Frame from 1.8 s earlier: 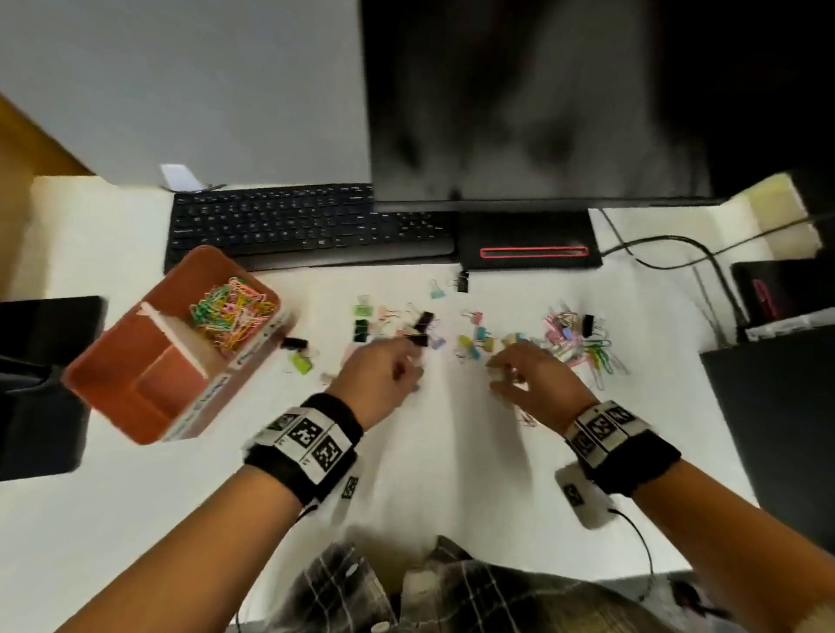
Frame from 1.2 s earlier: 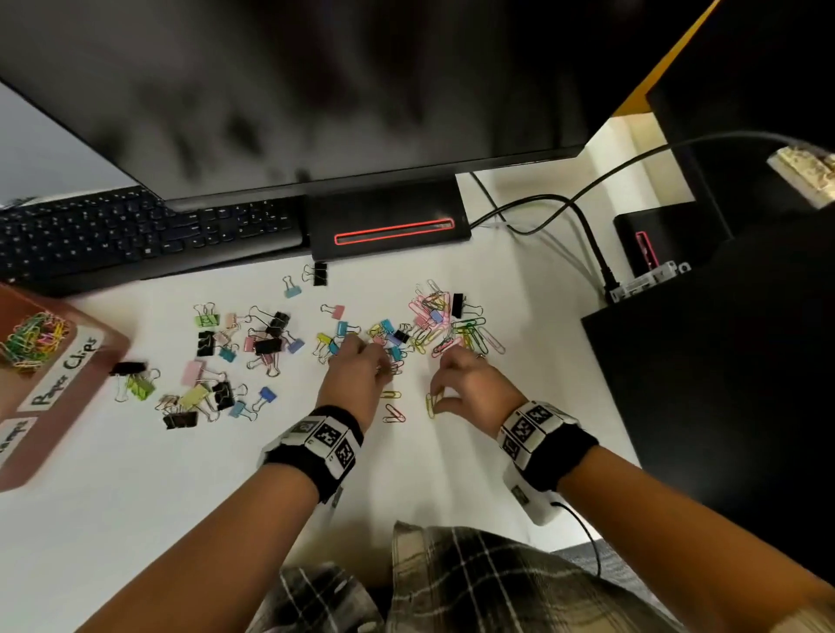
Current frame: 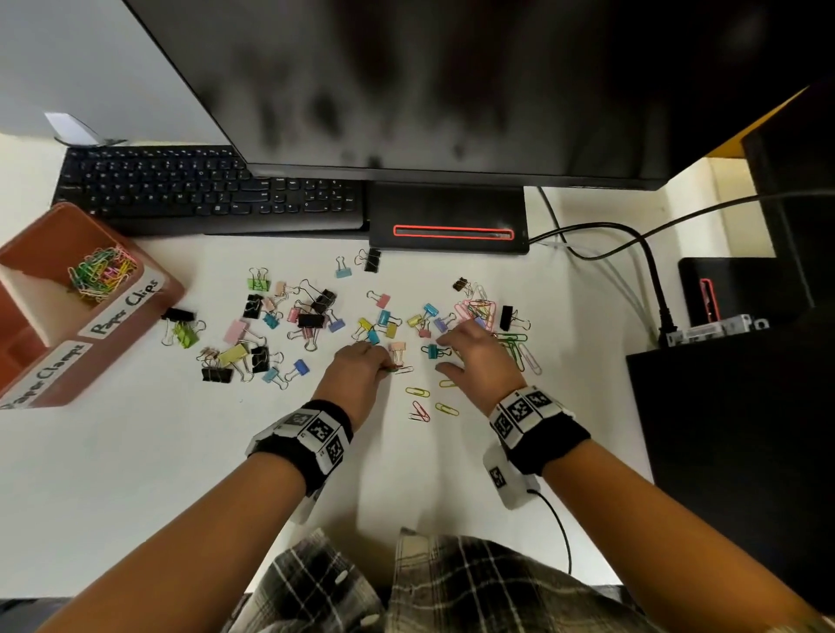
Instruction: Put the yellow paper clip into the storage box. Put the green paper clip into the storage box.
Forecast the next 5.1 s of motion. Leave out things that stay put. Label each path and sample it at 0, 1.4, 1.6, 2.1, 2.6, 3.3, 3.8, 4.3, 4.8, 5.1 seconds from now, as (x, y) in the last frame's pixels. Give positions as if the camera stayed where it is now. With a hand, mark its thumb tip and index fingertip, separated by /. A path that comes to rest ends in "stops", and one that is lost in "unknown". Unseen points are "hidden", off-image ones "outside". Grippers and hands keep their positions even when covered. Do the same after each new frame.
yellow paper clips: (446, 409) (429, 398) (429, 391) (416, 417) (405, 389) (139, 297) hidden hidden hidden hidden
small bunch of paper clips: (395, 369) (406, 374) (402, 377) (383, 376) (368, 377) (28, 282) hidden hidden hidden hidden
green paper clips: (514, 346) (514, 346) (514, 346) (514, 346) (514, 346) (514, 346) (514, 346) (514, 346) (484, 360) (483, 365)
left hand: (384, 369)/(389, 365) (398, 374)/(403, 370) (394, 377)/(394, 371) (372, 377)/(373, 375) (360, 377)/(361, 373) (38, 287)/(37, 288) (149, 326)/(154, 303) (371, 446)/(387, 433) (367, 401)/(362, 394) (352, 391)/(352, 390)
right hand: (439, 366)/(439, 341) (445, 406)/(442, 407) (439, 395)/(433, 383) (422, 422)/(421, 421) (409, 391)/(406, 383) (123, 300)/(128, 300) (263, 333)/(265, 330) (505, 386)/(519, 353) (497, 372)/(495, 353) (495, 375)/(492, 370)

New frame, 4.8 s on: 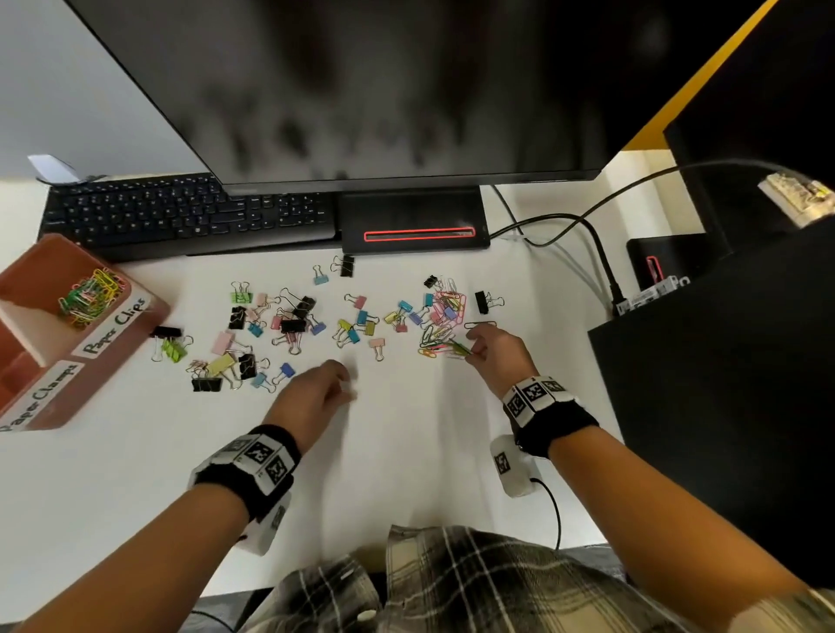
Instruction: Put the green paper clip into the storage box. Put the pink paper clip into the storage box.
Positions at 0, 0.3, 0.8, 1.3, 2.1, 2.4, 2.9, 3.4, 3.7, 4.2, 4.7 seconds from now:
green paper clips: (459, 348) (459, 353) (479, 349) (459, 344) (441, 335) (312, 298) hidden hidden hidden hidden hidden
pink and mixed paper clips: hidden hidden hidden (442, 329) (389, 333) (196, 308) hidden hidden hidden hidden hidden
left hand: (352, 394)/(347, 388) (338, 388)/(337, 387) (382, 370)/(382, 371) (434, 339)/(432, 338) (374, 346)/(382, 335) (205, 313)/(205, 298) outside/(2, 260) (269, 343)/(275, 322) (415, 380)/(420, 346) (427, 367)/(427, 365) (441, 378)/(445, 369)
right hand: (471, 357)/(468, 341) (470, 360)/(467, 356) (489, 349)/(485, 339) (460, 355)/(457, 327) (427, 337)/(428, 336) (291, 306)/(295, 304) (12, 274)/(27, 243) (397, 359)/(404, 332) (494, 381)/(488, 356) (475, 352)/(473, 346) (466, 337)/(470, 335)

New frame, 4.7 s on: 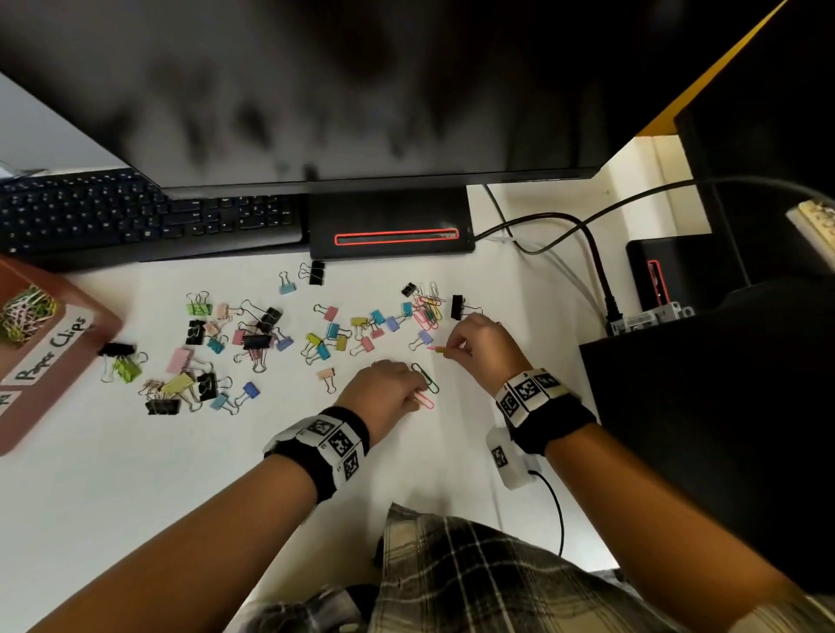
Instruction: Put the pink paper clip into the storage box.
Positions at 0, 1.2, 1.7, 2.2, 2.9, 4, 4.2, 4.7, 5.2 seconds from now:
green and pink paper clips: (425, 382) (407, 375) (409, 349) (411, 322) (389, 338) (441, 332) (442, 336) (414, 333) outside
pink paper clips: (427, 311) (425, 306) (443, 334) (485, 325) (451, 322) (505, 317) (497, 325) (473, 339) (59, 297)
left hand: (418, 399)/(423, 387) (396, 377)/(396, 374) (401, 358)/(421, 331) (400, 328)/(403, 321) (380, 343)/(376, 341) (429, 331)/(434, 326) (404, 333)/(424, 328) (398, 338)/(402, 335) outside
right hand: (446, 352)/(451, 350) (426, 312)/(431, 303) (438, 336)/(438, 330) (475, 330)/(478, 324) (448, 324)/(450, 322) (495, 322)/(500, 319) (487, 330)/(492, 327) (463, 347)/(468, 345) (52, 312)/(62, 303)

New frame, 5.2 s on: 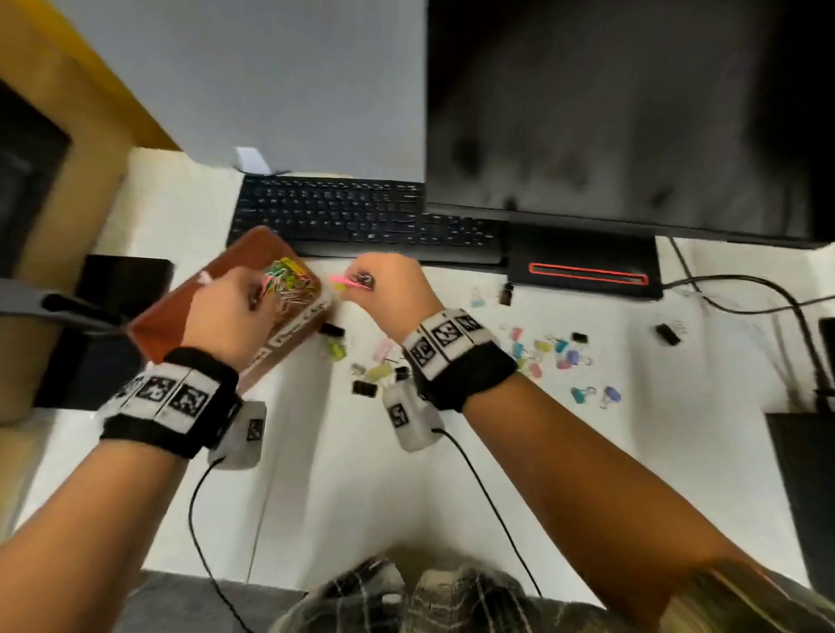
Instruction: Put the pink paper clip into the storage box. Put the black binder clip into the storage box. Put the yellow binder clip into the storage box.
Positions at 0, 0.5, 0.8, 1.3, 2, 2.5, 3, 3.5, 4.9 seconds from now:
black binder clips: (449, 346) (449, 346) (450, 346) (457, 352) (393, 330) (291, 336) (189, 342) stops
black and lime binder clips: (334, 341) (334, 341) (339, 350) (347, 365) (263, 330) hidden hidden hidden hidden
black binder clip: (364, 388) (364, 388) (364, 388) (364, 388) (364, 388) (364, 388) (364, 388) (364, 406) (213, 322)
left hand: (279, 291)/(267, 290) (273, 329)/(271, 295) (362, 376)/(358, 332) (342, 401)/(359, 377) (268, 354)/(263, 342) (168, 327)/(180, 306) (357, 427)/(375, 378) (348, 410)/(354, 402) (373, 392)/(394, 350)
right hand: (342, 292)/(345, 286) (286, 297)/(282, 281) (434, 356)/(446, 317) (440, 369)/(448, 340) (370, 347)/(375, 324) (245, 340)/(238, 307) (403, 422)/(409, 360) (399, 393)/(392, 365) (392, 353)/(385, 317)

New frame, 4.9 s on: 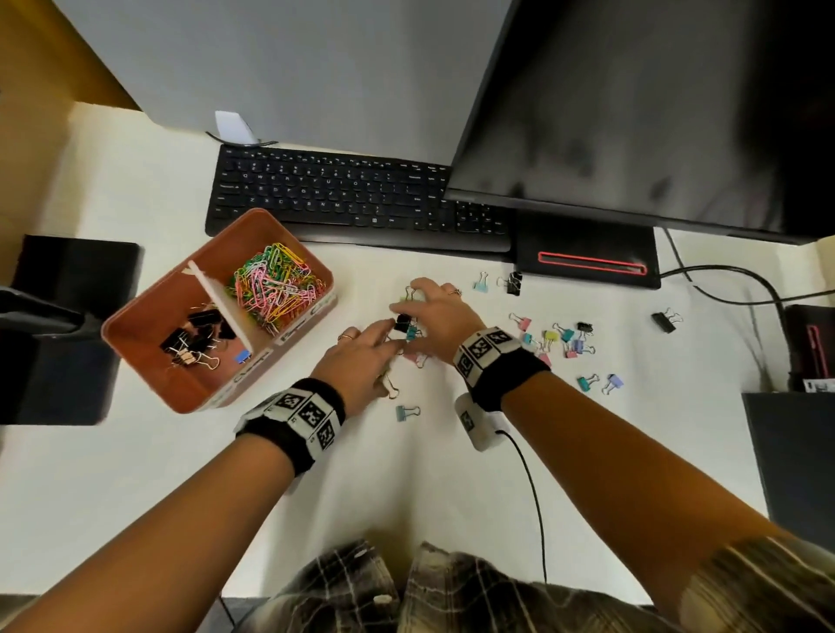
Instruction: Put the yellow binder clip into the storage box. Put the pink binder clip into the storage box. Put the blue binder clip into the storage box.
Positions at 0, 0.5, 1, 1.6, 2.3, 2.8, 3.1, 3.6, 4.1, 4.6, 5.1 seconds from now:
left hand: (384, 389)/(404, 343) (369, 384)/(377, 352) (359, 385)/(366, 351) (146, 344)/(148, 305) (402, 412)/(404, 405) (408, 401)/(419, 354) (407, 379)/(411, 368) (321, 362)/(322, 357) (152, 296)/(185, 301) (432, 400)/(433, 387) (462, 328)/(465, 303)
right hand: (405, 348)/(394, 308) (407, 360)/(401, 341) (411, 346)/(403, 338) (199, 346)/(194, 317) (423, 383)/(421, 348) (450, 375)/(454, 366) (452, 359)/(451, 336) (394, 365)/(381, 364) (226, 362)/(219, 349) (467, 384)/(458, 372) (501, 372)/(478, 354)

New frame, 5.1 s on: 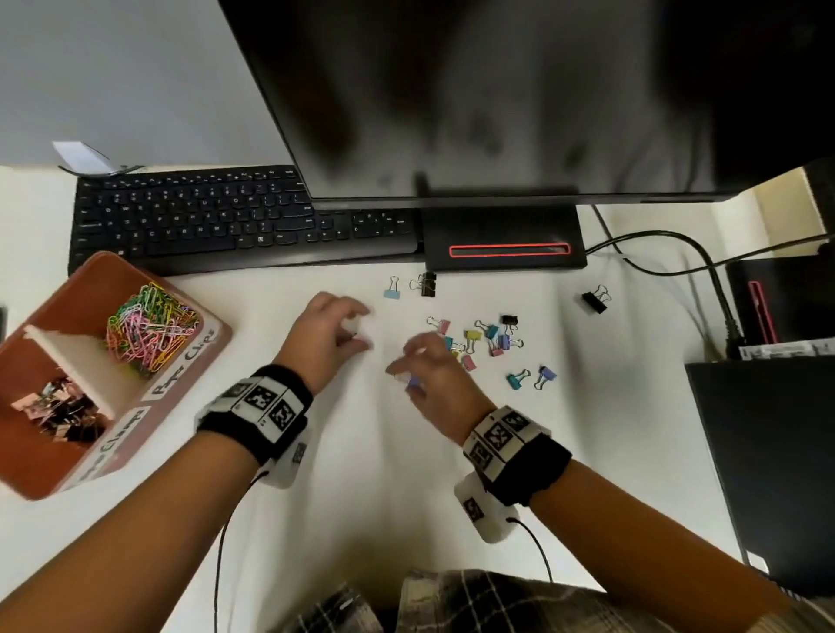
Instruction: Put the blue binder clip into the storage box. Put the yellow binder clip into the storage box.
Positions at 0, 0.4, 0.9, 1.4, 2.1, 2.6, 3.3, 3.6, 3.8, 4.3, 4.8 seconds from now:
light blue binder clip: (391, 290) (394, 294) (353, 339) hidden hidden hidden hidden hidden hidden hidden hidden
blue binder clip: hidden (442, 373) (442, 373) (442, 373) (444, 370) (445, 367) (374, 374) (285, 375) (91, 400) (76, 392) (63, 384)
small yellow and dark binder clips: hidden hidden hidden hidden hidden (492, 335) (446, 359) (408, 361) (247, 374) (153, 397) (53, 421)
left hand: (369, 345)/(368, 318) (396, 312)/(396, 282) (356, 352)/(355, 325) (138, 413)/(127, 415) (309, 421)/(310, 381) (453, 397)/(449, 357) (384, 383)/(387, 382) (302, 383)/(304, 378) (118, 404)/(113, 396) outside/(19, 377) (394, 408)/(387, 385)
right hand: (417, 385)/(390, 370) (431, 313)/(410, 282) (419, 329)/(403, 324) (196, 399)/(183, 402) (422, 410)/(437, 344) (476, 373)/(491, 312) (440, 366)/(434, 356) (398, 373)/(387, 366) (235, 393)/(222, 388) (119, 419)/(110, 395) (450, 399)/(446, 388)

